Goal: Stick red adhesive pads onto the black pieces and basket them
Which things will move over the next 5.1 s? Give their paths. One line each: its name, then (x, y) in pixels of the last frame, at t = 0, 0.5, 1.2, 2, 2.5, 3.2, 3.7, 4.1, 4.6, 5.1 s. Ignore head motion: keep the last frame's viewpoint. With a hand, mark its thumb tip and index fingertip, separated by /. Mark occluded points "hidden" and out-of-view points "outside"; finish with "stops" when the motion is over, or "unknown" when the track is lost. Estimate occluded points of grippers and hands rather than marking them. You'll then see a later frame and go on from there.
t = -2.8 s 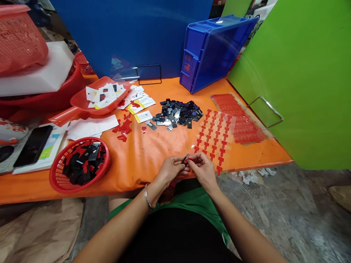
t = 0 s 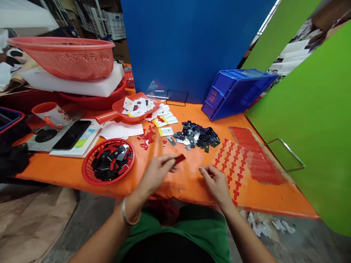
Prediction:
small black rectangular piece: (171, 141) (171, 141) (173, 170) (200, 180) (208, 158) (209, 164) (198, 180) stops
red adhesive pad: hidden hidden hidden (215, 174) (215, 174) (218, 187) (204, 182) (203, 182) stops
left hand: (176, 161)/(180, 159) (129, 154)/(132, 149) (180, 169)/(178, 170) (203, 182)/(205, 181) (213, 161)/(214, 158) (212, 170)/(214, 165) (202, 187)/(203, 180) (200, 187)/(204, 181) (201, 188)/(204, 181) (202, 182)/(203, 181)
right hand: (200, 168)/(201, 174) (173, 144)/(174, 145) (190, 178)/(190, 178) (216, 175)/(214, 173) (216, 177)/(215, 176) (218, 186)/(222, 187) (203, 182)/(207, 183) (202, 182)/(205, 183) stops

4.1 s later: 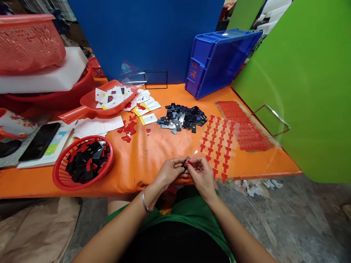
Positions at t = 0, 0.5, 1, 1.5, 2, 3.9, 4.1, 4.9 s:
small black rectangular piece: hidden hidden hidden hidden hidden hidden (181, 129) (167, 162)
right hand: (188, 163)/(192, 163) (188, 163)/(192, 163) (188, 163)/(190, 163) (192, 159)/(192, 161) (190, 158)/(193, 160) (177, 129)/(180, 129) (181, 130)/(180, 131) (174, 166)/(166, 158)

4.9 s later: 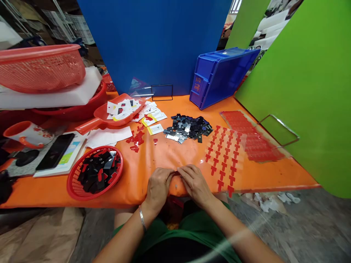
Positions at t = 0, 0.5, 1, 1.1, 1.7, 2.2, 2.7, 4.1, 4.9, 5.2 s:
small black rectangular piece: (175, 172) (175, 171) (203, 162) (206, 159) (206, 160) (202, 171) (197, 173) (197, 174) (198, 174) (200, 174)
red adhesive pad: hidden hidden (214, 170) (214, 170) (217, 169) (210, 170) (200, 174) stops
left hand: (173, 174)/(176, 172) (173, 171)/(174, 170) (204, 164)/(204, 161) (206, 163)/(207, 160) (208, 162)/(208, 161) (206, 176)/(206, 171) (202, 181)/(201, 175) (201, 176)/(201, 175) (202, 177)/(203, 175) (204, 178)/(204, 177)
right hand: (183, 177)/(175, 168) (193, 177)/(188, 167) (217, 168)/(217, 169) (217, 168)/(217, 170) (221, 167)/(220, 170) (209, 171)/(213, 170) (199, 173)/(203, 173) (204, 170)/(203, 172) (203, 170)/(207, 161) (204, 168)/(201, 174)

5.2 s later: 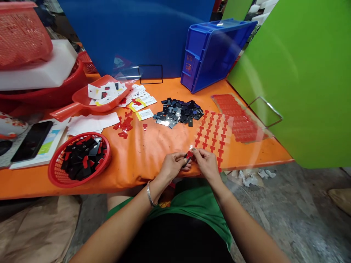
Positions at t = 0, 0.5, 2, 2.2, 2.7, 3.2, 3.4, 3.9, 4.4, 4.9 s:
small black rectangular piece: hidden hidden (168, 154) (171, 155) (173, 159) (165, 186) (155, 170) (165, 162) stops
left hand: (192, 159)/(192, 158) (96, 139)/(96, 135) (163, 156)/(165, 154) (171, 160)/(168, 156) (171, 163)/(172, 157) (163, 186)/(165, 180) (158, 173)/(158, 171) (164, 164)/(165, 162) stops
right hand: (192, 150)/(190, 157) (186, 156)/(186, 157) (177, 153)/(172, 154) (180, 153)/(177, 147) (179, 159)/(179, 157) (167, 186)/(164, 187) (165, 181)/(163, 180) (171, 166)/(165, 158) (173, 167)/(166, 155) (174, 167)/(169, 155)

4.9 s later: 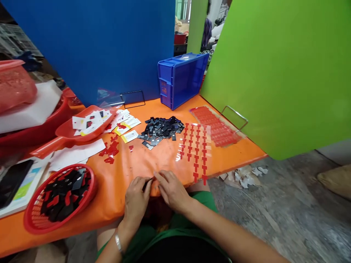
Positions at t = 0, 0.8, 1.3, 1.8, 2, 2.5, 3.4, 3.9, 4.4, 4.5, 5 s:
small black rectangular piece: (151, 179) (188, 159) (187, 160) (183, 163) (173, 172) (171, 173) (171, 173) (172, 174) stops
red adhesive pad: hidden hidden (197, 166) (196, 163) (177, 172) (172, 175) stops
left hand: (150, 181)/(151, 179) (191, 162)/(191, 161) (190, 162)/(187, 160) (186, 168)/(183, 162) (176, 177)/(175, 171) (173, 180)/(174, 173) (173, 180)/(174, 173) (173, 176)/(175, 173) stops
right hand: (161, 184)/(154, 173) (200, 165)/(198, 166) (199, 165)/(198, 167) (196, 163)/(199, 164) (178, 171)/(182, 171) (172, 174)/(177, 172) (171, 174)/(176, 172) (176, 173)/(176, 172) (175, 170)/(176, 172) stops

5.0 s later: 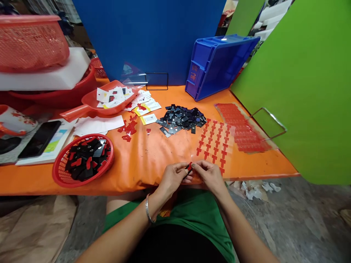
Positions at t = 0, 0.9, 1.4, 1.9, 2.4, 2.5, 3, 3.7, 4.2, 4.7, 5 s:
small black rectangular piece: hidden hidden (175, 129) (166, 149) (170, 157) (169, 157) (168, 158) (174, 156) (200, 162) stops
red adhesive pad: hidden hidden hidden hidden (211, 177) (211, 177) (211, 177) (211, 175) (210, 174) (209, 172) (217, 172)
left hand: (192, 169)/(194, 167) (118, 151)/(123, 146) (160, 160)/(163, 161) (166, 154)/(171, 149) (167, 157)/(170, 158) (167, 158)/(170, 157) (167, 159)/(168, 157) (178, 157)/(172, 156) (206, 162)/(199, 163) stops
right hand: (192, 163)/(192, 167) (170, 129)/(174, 130) (176, 129)/(177, 130) (169, 153)/(170, 153) (180, 163)/(173, 154) (179, 164)/(171, 154) (176, 163)/(171, 154) (201, 162)/(203, 150) (212, 172)/(212, 173) (213, 172)/(209, 173) (216, 172)/(215, 173)

